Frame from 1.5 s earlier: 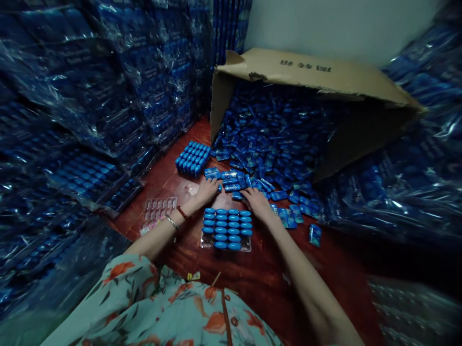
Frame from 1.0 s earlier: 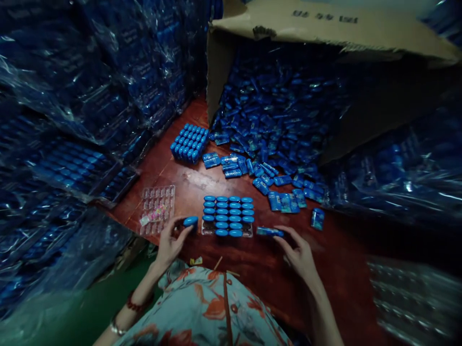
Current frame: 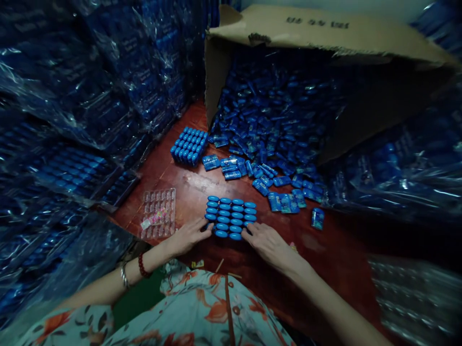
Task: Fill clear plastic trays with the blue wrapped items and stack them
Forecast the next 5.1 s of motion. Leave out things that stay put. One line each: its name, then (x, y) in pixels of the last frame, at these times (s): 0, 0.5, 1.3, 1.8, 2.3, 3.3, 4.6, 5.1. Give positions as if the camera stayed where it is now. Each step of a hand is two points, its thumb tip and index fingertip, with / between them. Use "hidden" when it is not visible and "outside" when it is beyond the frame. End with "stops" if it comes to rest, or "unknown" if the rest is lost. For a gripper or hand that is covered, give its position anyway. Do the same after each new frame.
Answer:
clear plastic tray of blue items: (230, 221) (230, 220) (231, 219) (231, 219) (231, 219) (231, 219) (233, 215) (200, 161)
blue wrapped item: hidden hidden (198, 188) (189, 229) (205, 231) (212, 229) hidden hidden
blue wrapped item: (261, 187) (261, 187) (265, 247) (258, 253) (252, 256) (261, 252) (251, 233) hidden
left hand: (205, 233)/(215, 230) (209, 224)/(218, 216) (202, 190)/(204, 183) (188, 227)/(185, 217) (197, 236)/(210, 230) (216, 235)/(216, 213) (215, 213)/(205, 194) (186, 184)/(176, 168)
right hand: (255, 237)/(241, 235) (267, 193)/(265, 186) (269, 245)/(273, 240) (262, 248)/(263, 243) (257, 260)/(257, 251) (266, 256)/(260, 240) (255, 230)/(262, 212) (219, 143)/(216, 135)

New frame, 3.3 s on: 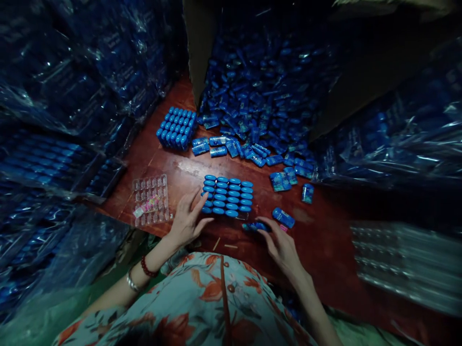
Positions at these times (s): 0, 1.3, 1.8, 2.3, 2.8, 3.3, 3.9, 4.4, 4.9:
clear plastic tray of blue items: (227, 199) (227, 196) (188, 142) (169, 118) (172, 114) stops
clear plastic tray: (151, 200) (151, 200) (151, 200) (151, 200) (167, 205) (227, 210) (218, 212) (218, 212) (219, 222)
blue wrapped item: (255, 227) (245, 210) hidden hidden hidden hidden hidden hidden hidden
blue wrapped item: hidden hidden hidden hidden (199, 150) (199, 150) (208, 150) (213, 174) (219, 183)
blue wrapped item: hidden hidden hidden hidden hidden hidden hidden (234, 171) (251, 185)
blue wrapped item: hidden hidden hidden hidden (199, 143) (199, 143) (209, 145) (216, 164) (216, 164)
left hand: (211, 216)/(210, 194) (208, 195)/(197, 177) (176, 168)/(163, 152) (172, 133)/(153, 128) (186, 202)/(181, 189) (230, 232)/(249, 223) (218, 157)/(217, 146) (209, 174)/(206, 167) (208, 200)/(207, 198)
right hand: (260, 231)/(254, 217) (249, 208)/(255, 190) (207, 119)/(204, 112) (176, 90)/(177, 96) (213, 156)/(211, 150) (274, 174)/(279, 165) (239, 170)/(238, 158) (237, 176)/(233, 170) (249, 191)/(254, 174)

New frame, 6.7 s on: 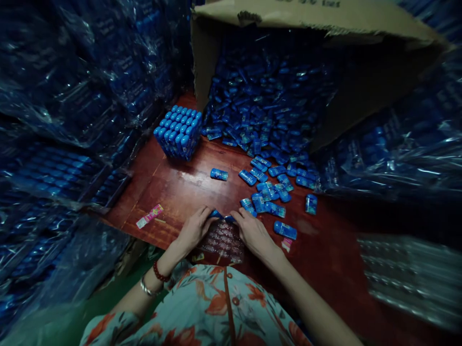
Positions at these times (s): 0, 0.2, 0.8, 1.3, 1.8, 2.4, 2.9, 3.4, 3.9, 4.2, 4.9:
clear plastic tray: (220, 240) (220, 240) (220, 240) (220, 240) (220, 240) (220, 240) (220, 240) (220, 240) (220, 240) (236, 222) (234, 224)
blue wrapped item: (215, 214) (213, 209) (212, 211) (215, 210) (219, 212) (221, 207) (221, 207) (221, 207) (221, 207) (224, 207) (241, 204)
blue wrapped item: (230, 219) (231, 218) (229, 215) (227, 213) (229, 213) (234, 211) (234, 211) (234, 211) (234, 211) (236, 205) (244, 207)
blue wrapped item: (219, 174) (219, 174) (219, 174) (219, 174) (219, 174) (219, 174) (198, 190) (212, 214) (221, 215) (223, 216) (222, 211)
blue wrapped item: hidden hidden hidden hidden (247, 204) (248, 206) (263, 225) (241, 224) (245, 234) (253, 226) hidden
left hand: (215, 217)/(217, 212) (212, 207)/(210, 207) (207, 210)/(210, 201) (206, 213)/(210, 210) (206, 214)/(213, 212) (218, 177)/(217, 173) (195, 192)/(197, 191) (202, 217)/(212, 211) (213, 225)/(221, 219) (216, 222)/(223, 219) (218, 220)/(225, 219)
right hand: (243, 224)/(229, 214) (245, 225)/(230, 212) (238, 222)/(226, 211) (234, 218)/(224, 207) (236, 218)/(225, 207) (250, 205)/(249, 197) (257, 224)/(260, 213) (242, 229)/(240, 212) (243, 238)/(245, 236) (254, 232)/(253, 225) (236, 217)/(232, 215)

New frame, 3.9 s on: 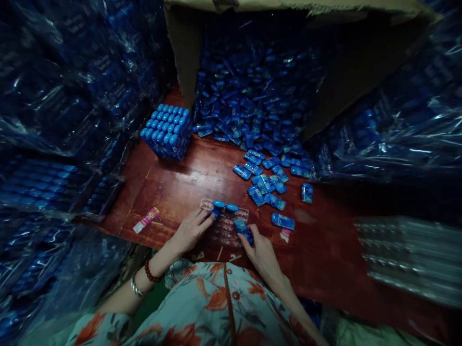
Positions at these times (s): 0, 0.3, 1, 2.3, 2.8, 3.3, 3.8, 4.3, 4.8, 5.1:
blue wrapped item: (219, 204) (217, 205) (229, 202) stops
blue wrapped item: (216, 213) (218, 214) (217, 209) (227, 206) stops
blue wrapped item: (243, 229) (250, 221) hidden (237, 209) stops
blue wrapped item: (242, 172) (242, 172) (242, 172) (244, 171) (208, 174) (211, 211) (224, 217) (224, 209) stops
blue wrapped item: hidden hidden (256, 196) (253, 193) (262, 220) (235, 217) stops
blue wrapped item: hidden hidden hidden hidden hidden hidden (257, 184) (257, 184) (244, 184) (196, 190)
blue wrapped item: hidden hidden hidden hidden hidden hidden (268, 183) (268, 183) (268, 193) (253, 229)
left hand: (209, 223)/(217, 216) (212, 220)/(219, 216) (215, 218)/(221, 216) (242, 173)/(241, 163) (208, 180)/(208, 176) (212, 214)/(212, 208) (220, 220)/(228, 217) (238, 183)/(238, 185) (243, 185)/(240, 180) (197, 192)/(194, 190)
right hand: (241, 233)/(243, 231) (251, 227)/(250, 219) (232, 213)/(228, 211) (256, 199)/(254, 186) (260, 221)/(262, 207) (241, 221)/(231, 213) (238, 219)/(230, 213) (265, 200)/(264, 191) (272, 197)/(272, 194) (255, 233)/(253, 225)

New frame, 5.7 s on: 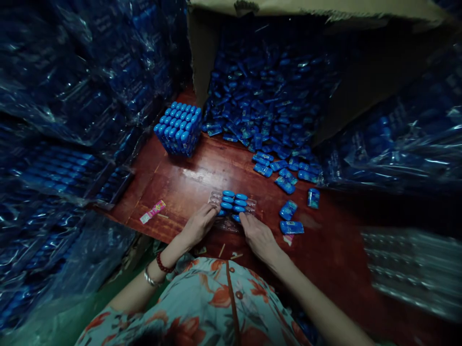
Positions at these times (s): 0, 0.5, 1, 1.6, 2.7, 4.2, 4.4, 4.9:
blue wrapped item: (292, 228) (292, 228) (292, 228) (292, 228) (292, 228) (250, 232) (244, 230) (250, 238)
blue wrapped item: hidden (265, 169) (268, 164) (197, 195) (222, 220) stops
blue wrapped item: hidden (287, 184) (277, 183) (252, 218) (234, 218) stops
blue wrapped item: (288, 210) (288, 210) (288, 210) (288, 210) (288, 210) (220, 232) (212, 229) (213, 236)
left hand: (215, 216)/(222, 212) (221, 219)/(229, 213) (266, 172)/(268, 174) (196, 197)/(196, 195) (214, 221)/(221, 220) (221, 234)/(222, 226) (211, 223)/(209, 213) (203, 240)/(218, 232)
right hand: (247, 225)/(236, 214) (247, 223)/(236, 210) (275, 186)/(279, 182) (253, 222)/(249, 213) (230, 231)/(229, 213) (253, 233)/(253, 225) (248, 225)/(249, 214) (253, 241)/(256, 230)

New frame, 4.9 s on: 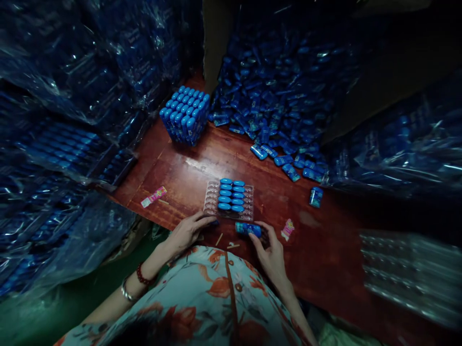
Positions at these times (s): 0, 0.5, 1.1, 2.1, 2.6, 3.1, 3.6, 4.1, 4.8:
blue wrapped item: (248, 229) (235, 220) (233, 218) hidden hidden (232, 218) (236, 217) (219, 214) (221, 216)
blue wrapped item: (212, 223) (207, 218) (216, 216) hidden hidden (212, 213) stops
left hand: (201, 227)/(217, 221) (203, 227)/(212, 217) (211, 224)/(223, 218) (219, 228)/(220, 229) (214, 225)/(223, 220) (209, 222)/(220, 215) (209, 220)/(218, 213) stops
right hand: (251, 233)/(254, 223) (244, 224)/(233, 216) (243, 223)/(232, 217) (230, 223)/(228, 223) (235, 224)/(231, 222) (239, 224)/(232, 212) (244, 222)/(236, 213) (232, 220)/(223, 212) (234, 218)/(223, 213)

